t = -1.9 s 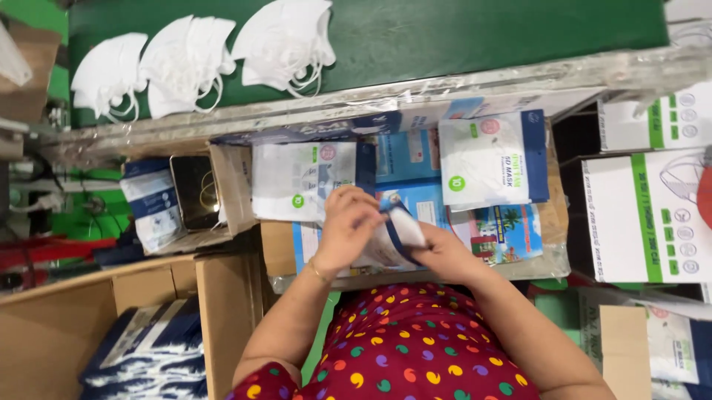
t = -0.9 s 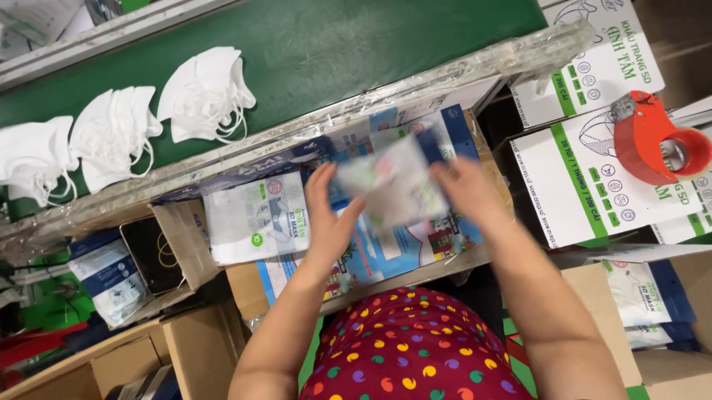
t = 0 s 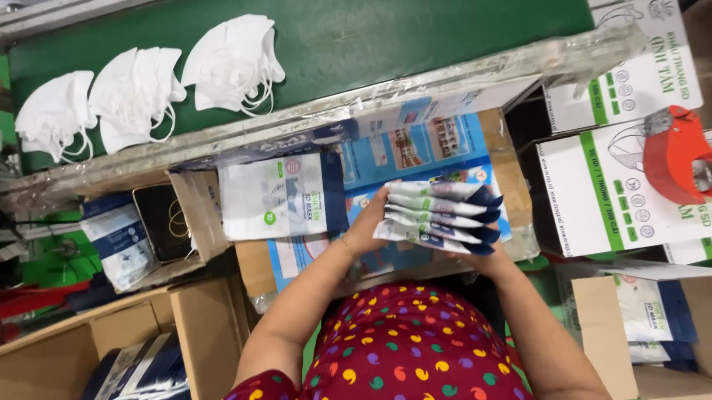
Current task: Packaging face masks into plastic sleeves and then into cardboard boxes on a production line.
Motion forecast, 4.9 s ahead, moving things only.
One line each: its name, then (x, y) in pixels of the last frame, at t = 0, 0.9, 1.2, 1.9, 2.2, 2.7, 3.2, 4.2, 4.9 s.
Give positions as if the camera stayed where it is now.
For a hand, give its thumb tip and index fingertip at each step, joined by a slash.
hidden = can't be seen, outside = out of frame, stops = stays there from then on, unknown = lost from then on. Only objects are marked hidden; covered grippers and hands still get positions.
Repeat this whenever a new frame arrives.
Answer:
white and navy mask pouch: (436, 236) (692, 377) (679, 344) (677, 343) hidden hidden hidden hidden hidden
stack of filled mask pouches: (441, 211) (679, 370) (672, 344) (677, 341) hidden hidden hidden hidden hidden
bunch of white face masks: (233, 64) (233, 64) (233, 64) (233, 64) (294, 59) (395, 100) (380, 217) (394, 209) (392, 216)
single white face mask: hidden hidden hidden hidden hidden (360, 34) (377, 71) hidden hidden
left hand: (409, 242)/(398, 190) (446, 235)/(456, 212) (449, 237)/(456, 214) (435, 234)/(437, 210) (344, 95)/(315, 41) (357, 133)/(359, 116) (348, 238)/(356, 222) (345, 243)/(321, 198) (352, 230)/(353, 211)
right hand: (445, 255)/(453, 221) outside (694, 330)/outside (649, 343)/(669, 325) (629, 266)/(641, 256) (433, 172)/(440, 141) (397, 85)/(417, 85) (398, 229)/(400, 210) (378, 234)/(375, 211)

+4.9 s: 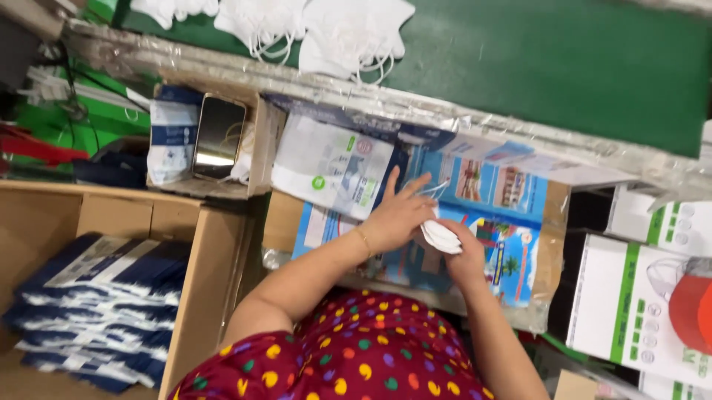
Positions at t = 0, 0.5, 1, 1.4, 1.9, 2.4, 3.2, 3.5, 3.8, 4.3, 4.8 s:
bunch of white face masks: (441, 234) (452, 217) (437, 235) (536, 281) (433, 242) (442, 233) hidden hidden hidden hidden hidden
bunch of white face masks: (354, 33) (354, 33) (354, 33) (354, 33) (354, 33) (354, 33) (354, 33) (354, 33) (385, 52) (473, 203) (439, 248)
white and navy mask pouch: (337, 167) (337, 167) (337, 167) (333, 168) (366, 178) (404, 210) (414, 250) (422, 256) (495, 222) (509, 221) (509, 221)
left hand: (422, 234)/(436, 217) (436, 228)/(440, 203) (422, 232)/(449, 209) (380, 194)/(381, 181) (400, 200)/(398, 198) (429, 222)/(426, 208) (440, 235)/(440, 225) (438, 226)/(436, 220) (413, 85)/(412, 32) (443, 205)/(448, 169) (418, 247)/(447, 212)
right hand: (437, 248)/(445, 226) (456, 250)/(518, 205) (427, 246)/(435, 226) (491, 250)/(484, 241) (436, 245)/(440, 231) (430, 244)/(428, 232) (442, 245)/(451, 223) (456, 243)/(454, 239) (523, 235)/(536, 226) (474, 225)/(487, 194) (424, 260)/(445, 224)

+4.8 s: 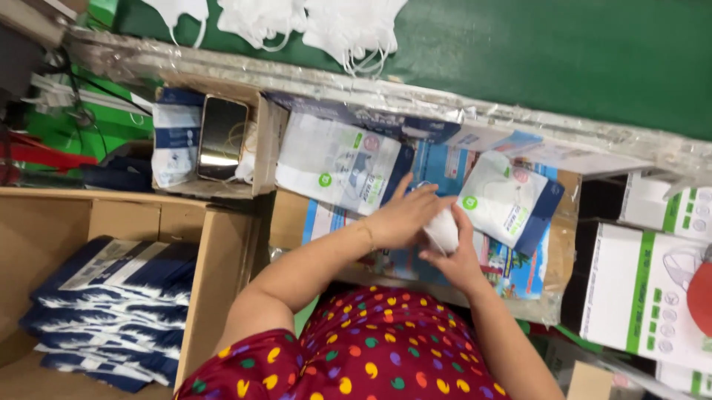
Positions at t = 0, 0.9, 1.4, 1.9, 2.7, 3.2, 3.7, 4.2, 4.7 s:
bunch of white face masks: (442, 229) (428, 219) (436, 214) (444, 210) hidden hidden hidden hidden hidden
bunch of white face masks: (352, 27) (352, 27) (352, 27) (352, 27) (352, 27) outside (445, 203) (430, 231) (468, 219)
white and navy mask pouch: (343, 164) (334, 154) (388, 166) (406, 232) (411, 245) (514, 202) (510, 197) stops
left hand: (421, 230)/(450, 192) (386, 182)/(386, 171) (414, 212)/(410, 206) (424, 193)/(419, 184) (438, 220)/(436, 212) (351, 32)/outside (412, 214)/(419, 161) (417, 237)/(441, 203) (384, 181)/(382, 167)
right hand: (428, 242)/(448, 205) (437, 240)/(433, 219) (445, 209)/(444, 200) (434, 229)/(433, 211) (440, 227)/(437, 224) (541, 214)/(559, 202) (454, 226)/(464, 202) (427, 233)/(426, 217) (472, 233)/(474, 223)

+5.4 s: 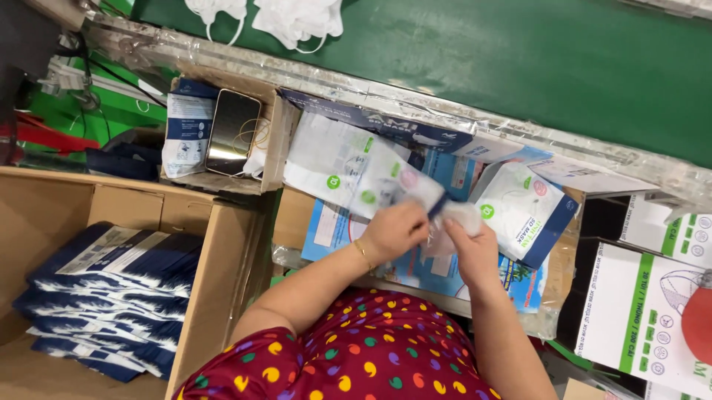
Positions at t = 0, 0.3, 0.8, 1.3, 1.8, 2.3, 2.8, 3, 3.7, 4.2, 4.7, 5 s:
bunch of white face masks: (298, 19) (298, 19) (298, 19) (298, 19) (384, 5) (443, 217) (431, 226) (432, 240) (473, 237) (433, 235) (466, 233) (451, 236)
white and navy mask pouch: (395, 187) (414, 237) (422, 238) (427, 255) (531, 214) (544, 216) stops
white and navy mask pouch: hidden (365, 170) (365, 170) (365, 170) (365, 170) (365, 170) (365, 170) (365, 170) (355, 161) (413, 182) (413, 201) (416, 236)
left hand: (427, 230)/(421, 226) (430, 206)/(427, 193) (435, 203)/(423, 204) (437, 224)/(435, 218) (387, 34)/outside (411, 221)/(410, 158) (424, 239)/(433, 200) (418, 238)/(435, 224) (395, 189)/(398, 171) (417, 225)/(415, 217) (427, 239)/(437, 197) (426, 227)/(428, 206)
right hand: (450, 225)/(452, 217) (439, 243)/(437, 233) (438, 257)/(437, 246) (457, 247)/(454, 243) (556, 234)/(581, 228) (454, 241)/(464, 223) (427, 240)/(433, 226) (423, 242)/(424, 232) (468, 246)/(470, 238) (436, 238)/(441, 224) (447, 231)/(455, 225) (436, 250)/(436, 236)

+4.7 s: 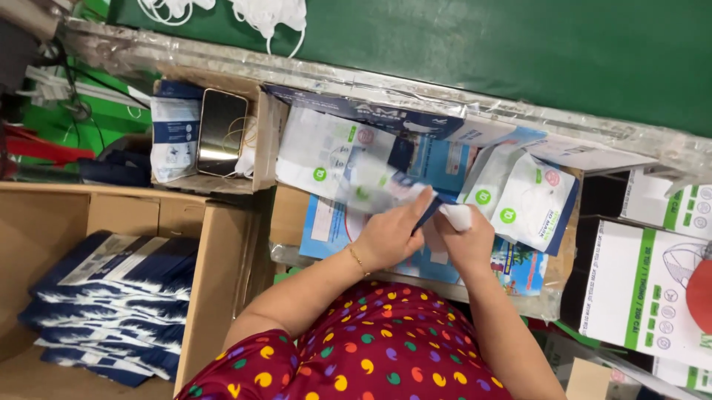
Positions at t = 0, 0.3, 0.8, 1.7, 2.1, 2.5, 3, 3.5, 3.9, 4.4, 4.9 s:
bunch of white face masks: (452, 220) (438, 224) hidden hidden hidden hidden hidden hidden hidden hidden hidden
bunch of white face masks: (269, 13) (269, 13) (269, 13) (269, 13) (269, 13) outside (433, 188) (420, 217) (437, 288) (411, 229) (404, 239)
white and navy mask pouch: (389, 191) (400, 226) (405, 240) (560, 205) (527, 185) (522, 193) stops
left hand: (418, 229)/(424, 186) (416, 217)/(416, 195) (430, 222)/(427, 218) (464, 195)/(455, 162) (488, 205)/(470, 169) (390, 57)/outside (402, 207)/(405, 165) (403, 224)/(422, 197) (381, 186)/(394, 167) (381, 176)/(381, 163) (382, 162)/(375, 162)
right hand: (438, 220)/(447, 213) (429, 239)/(428, 225) (424, 253)/(425, 245) (585, 216)/(575, 212) (549, 194)/(562, 182) (538, 209)/(576, 188) (438, 219)/(456, 186) (410, 239)/(414, 214) (447, 264)/(434, 246) (422, 248)/(406, 223) (413, 256)/(403, 239)

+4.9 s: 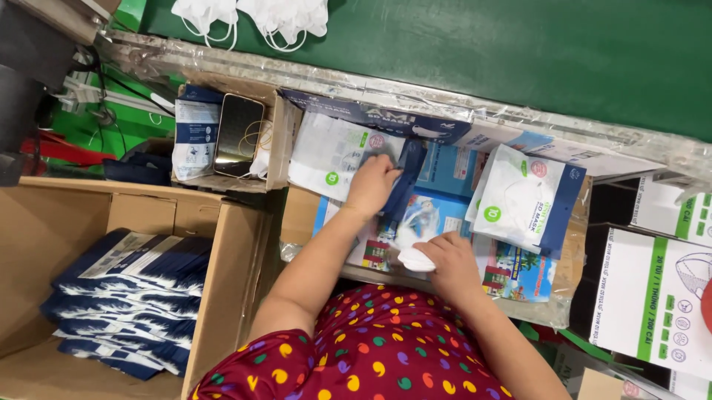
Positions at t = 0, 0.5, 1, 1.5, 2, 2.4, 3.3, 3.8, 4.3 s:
bunch of white face masks: (415, 249) (472, 233) (463, 238) hidden hidden hidden hidden hidden hidden
white and navy mask pouch: (356, 162) (417, 201) (437, 247) (467, 261) (566, 212) (561, 225) outside outside outside
stack of filled mask pouches: (526, 202) (526, 202) (526, 202) (526, 202) (526, 202) (536, 225) outside outside outside
left hand: (395, 173)/(388, 172) (432, 240)/(426, 234) (441, 223)/(438, 216) (449, 252)/(447, 243) (511, 210)/(490, 151) (504, 227)/(495, 182) outside (605, 394)/(607, 384) (665, 388)/(685, 378)
right hand: (423, 266)/(414, 249) (453, 231)/(460, 222) (451, 266)/(446, 252) (454, 263)/(461, 242) (562, 217)/(561, 213) (550, 245)/(605, 224) outside outside outside

